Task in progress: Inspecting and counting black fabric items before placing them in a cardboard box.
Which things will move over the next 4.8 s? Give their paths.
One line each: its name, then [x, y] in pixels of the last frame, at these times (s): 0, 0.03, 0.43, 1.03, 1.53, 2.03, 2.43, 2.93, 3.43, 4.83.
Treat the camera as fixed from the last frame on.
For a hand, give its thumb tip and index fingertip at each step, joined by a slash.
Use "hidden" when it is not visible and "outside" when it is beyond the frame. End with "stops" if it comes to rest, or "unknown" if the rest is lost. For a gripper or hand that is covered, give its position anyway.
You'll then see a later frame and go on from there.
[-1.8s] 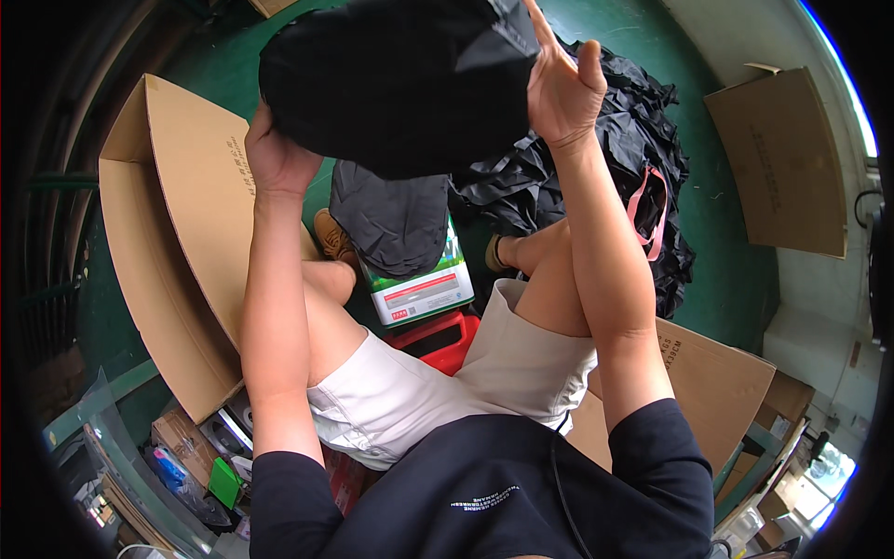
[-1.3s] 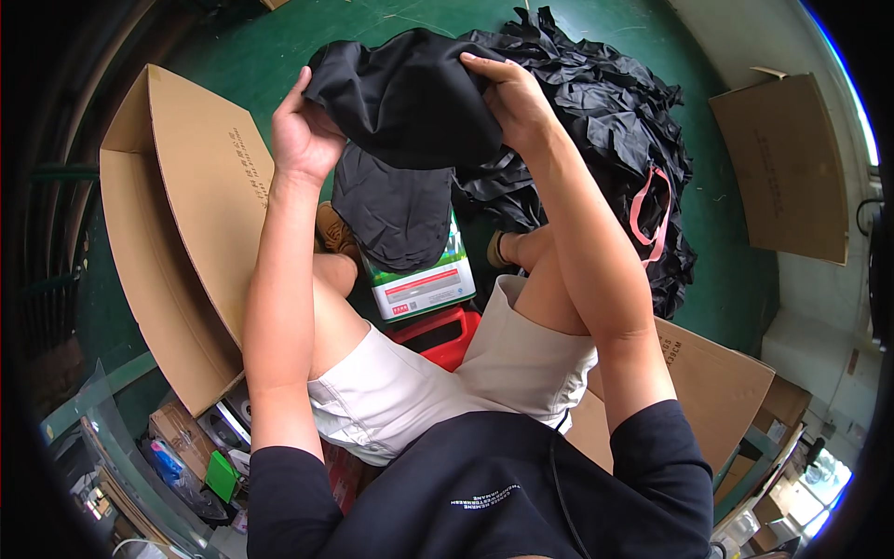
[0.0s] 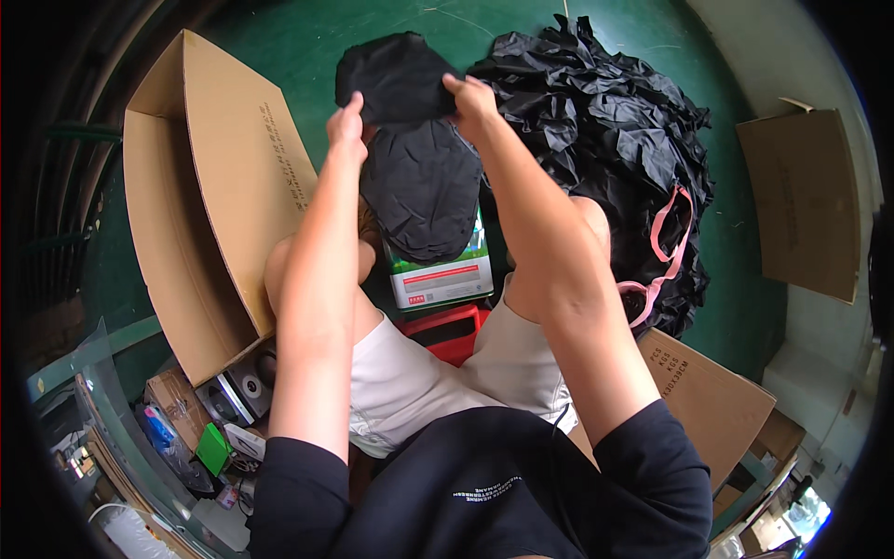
black fabric cover: [397, 78] [389, 86] [423, 172] [431, 197] [452, 192] [421, 190] stops
black fabric cover: hidden hidden hidden hidden hidden hidden [525, 179] [561, 142] [425, 110] [477, 108]
left hand: [350, 90]/[354, 98] [354, 101]/[358, 109] [380, 187]/[388, 202] [403, 221]/[400, 235] [428, 232]/[409, 201] [460, 256]/[423, 216] [466, 258]/[430, 218] [460, 254]/[431, 212] [437, 89]/[457, 83] [480, 126]/[453, 78]
right hand: [438, 73]/[441, 76] [439, 87]/[444, 90] [460, 187]/[460, 194] [460, 227]/[457, 235] [460, 229]/[459, 234] [504, 196]/[502, 197] [524, 173]/[524, 177] [573, 106]/[568, 92] [431, 240]/[413, 241] [498, 78]/[490, 79]

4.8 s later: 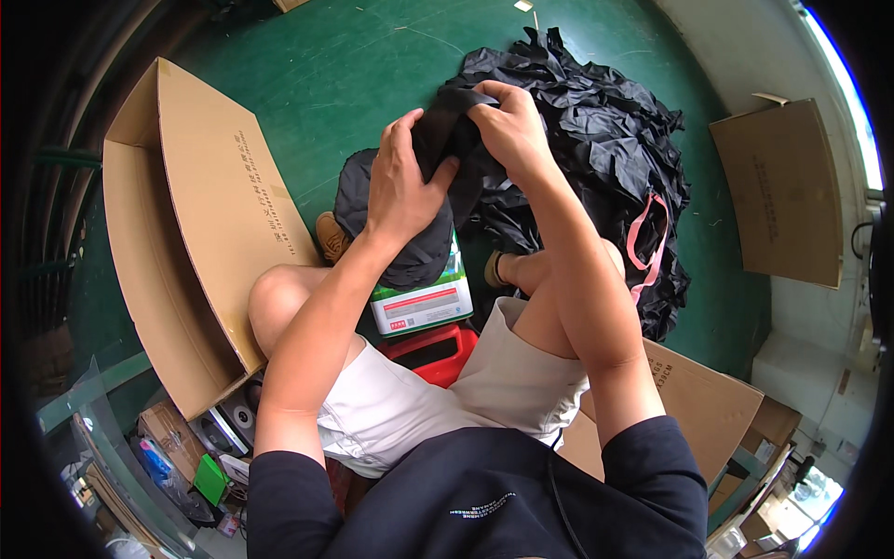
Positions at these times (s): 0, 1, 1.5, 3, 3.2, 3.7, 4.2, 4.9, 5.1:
black fabric cover: [450, 140] [440, 201] [475, 134] [426, 122] [430, 120] [407, 140] [372, 96] [395, 220] [398, 231]
left hand: [454, 157]/[426, 111] [360, 133]/[378, 149] [366, 113]/[372, 124] [278, 98]/[310, 78] [343, 94]/[360, 85] [346, 108]/[357, 110] [338, 88]/[344, 93] [366, 228]/[370, 243] [371, 238]/[372, 251]
right hand: [470, 108]/[463, 108] [513, 128]/[507, 121] [569, 74]/[540, 56] [519, 76]/[485, 77] [507, 67]/[478, 73] [453, 84]/[436, 86] [423, 71]/[419, 75] [427, 235]/[426, 243] [431, 242]/[429, 251]

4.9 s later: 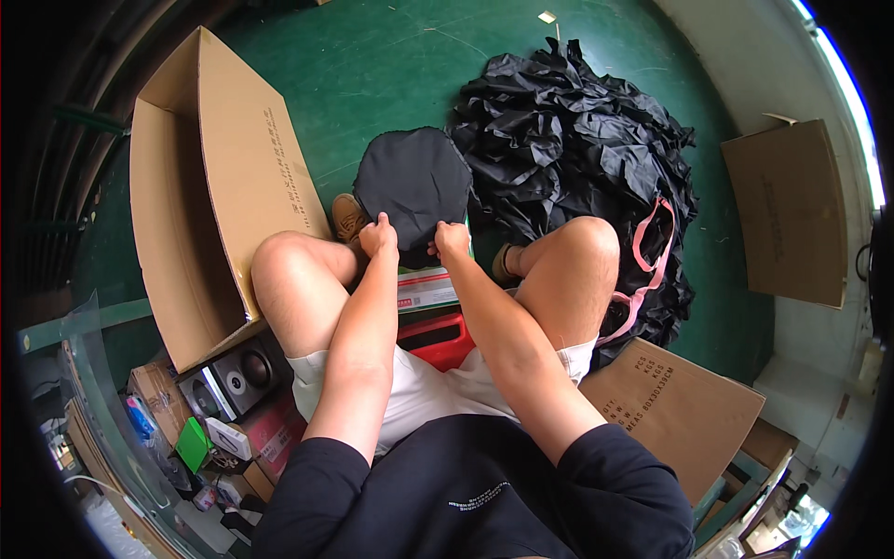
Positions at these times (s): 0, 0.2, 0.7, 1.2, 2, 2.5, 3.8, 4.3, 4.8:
black fabric cover: [413, 184] [416, 195] [433, 190] [416, 178] stops
black fabric cover: hidden hidden hidden [533, 190] [546, 130] [484, 105] [411, 93] [426, 103] [435, 121]
left hand: [381, 210]/[383, 226] [385, 220]/[385, 234] [413, 232]/[396, 206] [428, 256]/[419, 229] [465, 191]/[451, 177] [455, 88]/[487, 93] [395, 67]/[405, 67] [396, 72]/[406, 81] [420, 81]/[409, 74]
right hand: [439, 222]/[438, 230] [443, 229]/[440, 238] [439, 232]/[442, 244] [530, 203]/[544, 198] [541, 105]/[556, 121] [523, 63]/[544, 70] [425, 132]/[451, 73] [433, 121]/[443, 94] [472, 89]/[480, 80]

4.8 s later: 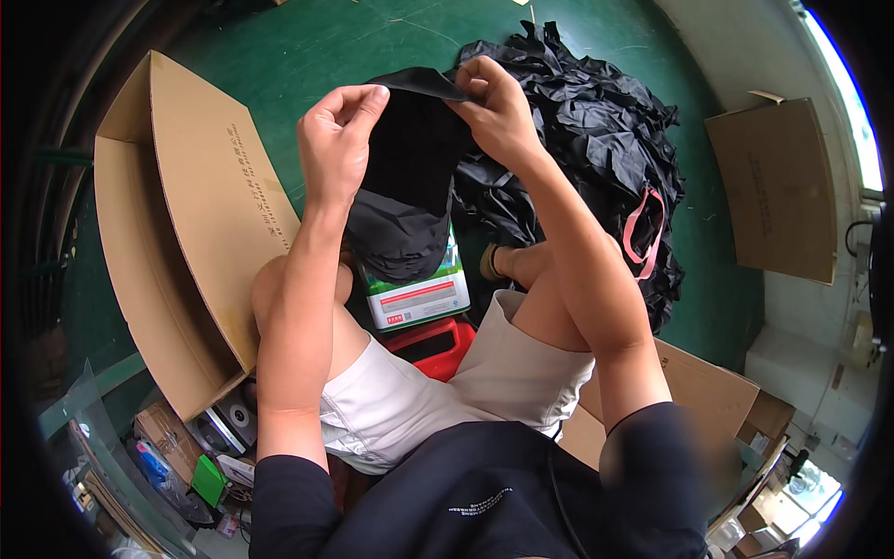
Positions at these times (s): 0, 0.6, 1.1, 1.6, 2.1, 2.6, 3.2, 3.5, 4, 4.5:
black fabric cover: [411, 140] [433, 151] [441, 168] [433, 148] [467, 122] [479, 120] [491, 117] [473, 114] [438, 107] [382, 109]
left hand: [390, 99]/[377, 89] [397, 102]/[411, 103] [339, 81]/[383, 83] [312, 82]/[355, 84] [349, 113]/[355, 105] [380, 111]/[390, 100] [422, 128]/[425, 127] [362, 94]/[381, 93] [330, 87]/[348, 64] [309, 86]/[347, 73]
right hand: [449, 98]/[458, 88] [477, 91]/[466, 82] [516, 60]/[484, 48] [542, 60]/[500, 60] [567, 50]/[533, 35] [574, 51]/[546, 42] [567, 51]/[526, 34] [578, 52]/[547, 30] [564, 45]/[529, 24] [494, 54]/[475, 52]

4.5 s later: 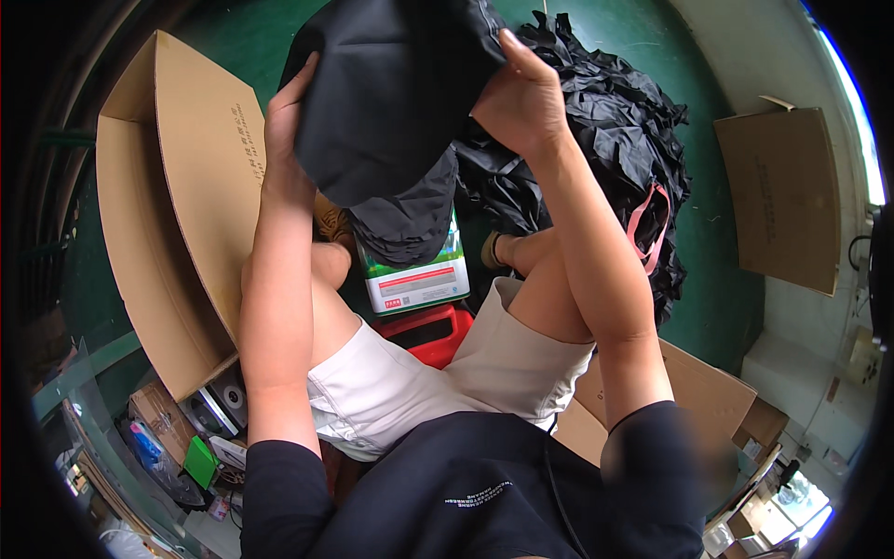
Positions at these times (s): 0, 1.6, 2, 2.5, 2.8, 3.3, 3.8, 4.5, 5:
black fabric cover: [388, 87] [397, 160] [386, 145] [392, 143] [396, 169] [394, 181] stops
left hand: [315, 61]/[354, 50] [359, 176]/[363, 188] [353, 139]/[354, 147] [362, 147]/[361, 157] [367, 196]/[366, 216] [373, 217]/[356, 223] [416, 155]/[388, 126] [428, 221]/[407, 188] [441, 255]/[411, 216]
right hand: [506, 36]/[487, 33] [434, 172]/[443, 174] [426, 130]/[423, 135] [426, 147]/[425, 157] [431, 198]/[430, 205] [432, 218]/[432, 226] [428, 220]/[430, 229] [443, 225]/[441, 233] [501, 216]/[505, 211]

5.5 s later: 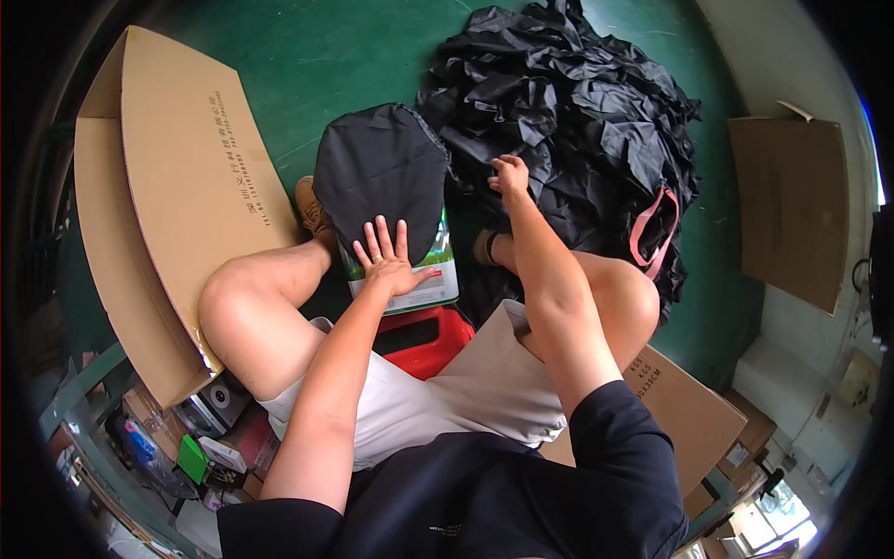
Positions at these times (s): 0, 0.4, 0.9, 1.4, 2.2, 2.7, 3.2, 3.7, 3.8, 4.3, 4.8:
black fabric cover: [482, 157] [483, 148] [510, 114] [497, 123] [498, 104] [499, 105] [487, 118] [374, 178] [376, 123] [355, 173] [338, 186]
left hand: [434, 271]/[398, 221] [434, 274]/[400, 224] [434, 265]/[402, 212] [414, 242]/[397, 205] [400, 217]/[385, 198] [405, 224]/[387, 193] [402, 172]/[404, 177] [340, 98]/[363, 82] [333, 94]/[356, 82] [268, 109]/[295, 107] [210, 121]/[256, 137]
right hand: [494, 161]/[501, 157] [495, 148]/[500, 154] [555, 78]/[552, 83] [589, 80]/[568, 77] [581, 66]/[559, 61] [576, 65]/[560, 60] [554, 90]/[545, 80] [452, 188]/[439, 190] [489, 96]/[473, 92] [421, 116]/[385, 125] [411, 208]/[396, 192]

